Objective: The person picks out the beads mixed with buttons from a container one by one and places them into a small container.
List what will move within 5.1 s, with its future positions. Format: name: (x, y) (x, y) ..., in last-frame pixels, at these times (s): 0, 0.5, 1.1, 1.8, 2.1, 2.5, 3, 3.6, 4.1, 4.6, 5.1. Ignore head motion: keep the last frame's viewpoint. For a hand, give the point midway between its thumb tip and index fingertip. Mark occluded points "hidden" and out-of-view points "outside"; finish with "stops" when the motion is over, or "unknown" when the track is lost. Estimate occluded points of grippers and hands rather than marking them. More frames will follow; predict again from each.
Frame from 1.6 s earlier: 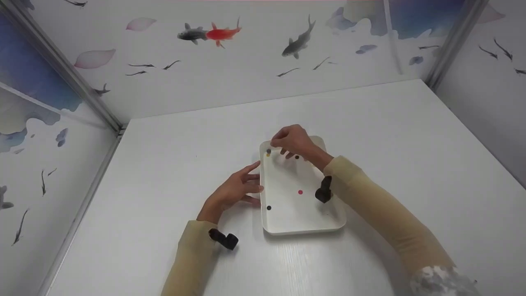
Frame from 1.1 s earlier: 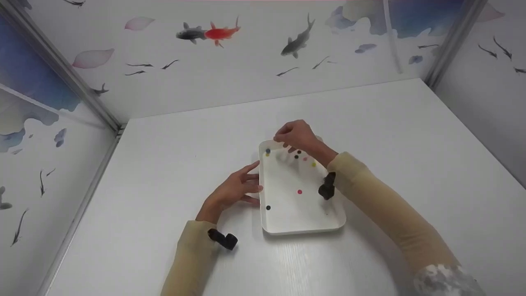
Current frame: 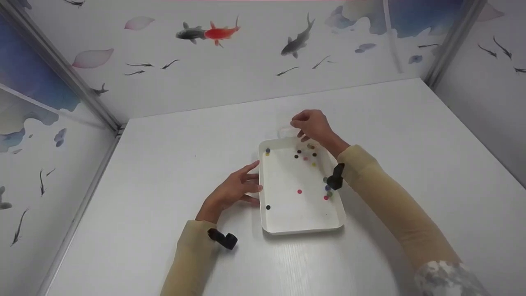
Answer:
right hand: (296, 124) (298, 122) (293, 124) (283, 135) (281, 140) (276, 147) (275, 149) (272, 150) (271, 152) stops

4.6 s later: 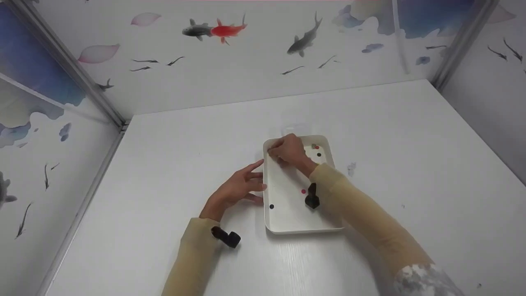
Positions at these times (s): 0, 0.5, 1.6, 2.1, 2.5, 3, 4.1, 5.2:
blue-green glass bead: hidden hidden (270, 145) (275, 141) (278, 136) (284, 124) (297, 120) hidden
right hand: (274, 153) (273, 153) (273, 146) (278, 143) (281, 137) (287, 125) (301, 121) (304, 120)

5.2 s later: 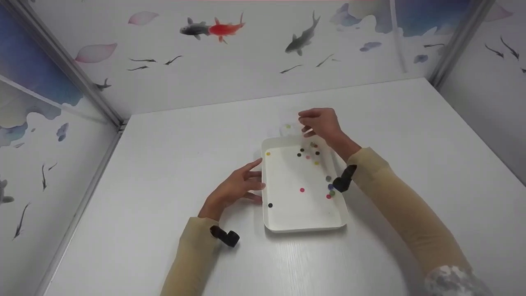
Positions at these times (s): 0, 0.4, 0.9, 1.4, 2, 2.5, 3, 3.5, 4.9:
left hand: (268, 174) (268, 173) (268, 174) (269, 174) (268, 174) (268, 174) (269, 174) (268, 173) (274, 155)
right hand: (303, 119) (308, 120) (319, 134) (327, 154) (334, 167) stops

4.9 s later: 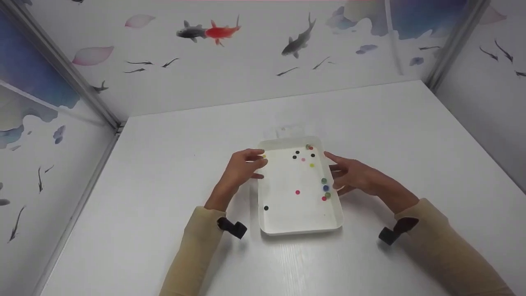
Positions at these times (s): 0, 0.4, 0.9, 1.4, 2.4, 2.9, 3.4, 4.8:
left hand: (270, 158) (286, 150) (298, 148) (306, 147) (311, 149) (313, 150) (313, 149) (305, 147)

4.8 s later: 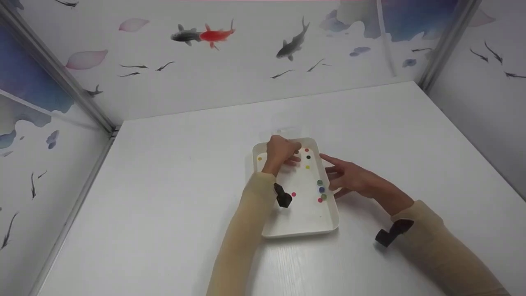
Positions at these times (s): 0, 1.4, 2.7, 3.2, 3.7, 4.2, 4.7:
green glass bead: (299, 146) (285, 128) hidden (280, 131) stops
left hand: (301, 149) (287, 129) (290, 133) (306, 146) (312, 160) (316, 170) (321, 176)

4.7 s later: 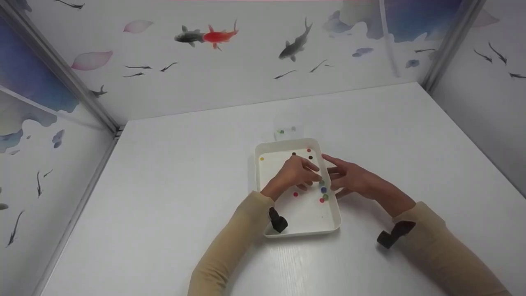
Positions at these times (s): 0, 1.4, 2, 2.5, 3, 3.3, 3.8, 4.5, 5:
green glass bead: (321, 183) (321, 183) (323, 181) (321, 168) (317, 161) (312, 152) (301, 138) (295, 127) (289, 126)
left hand: (323, 176) (325, 183) (325, 182) (324, 170) (321, 162) (316, 152) (304, 139) (298, 127) (292, 125)

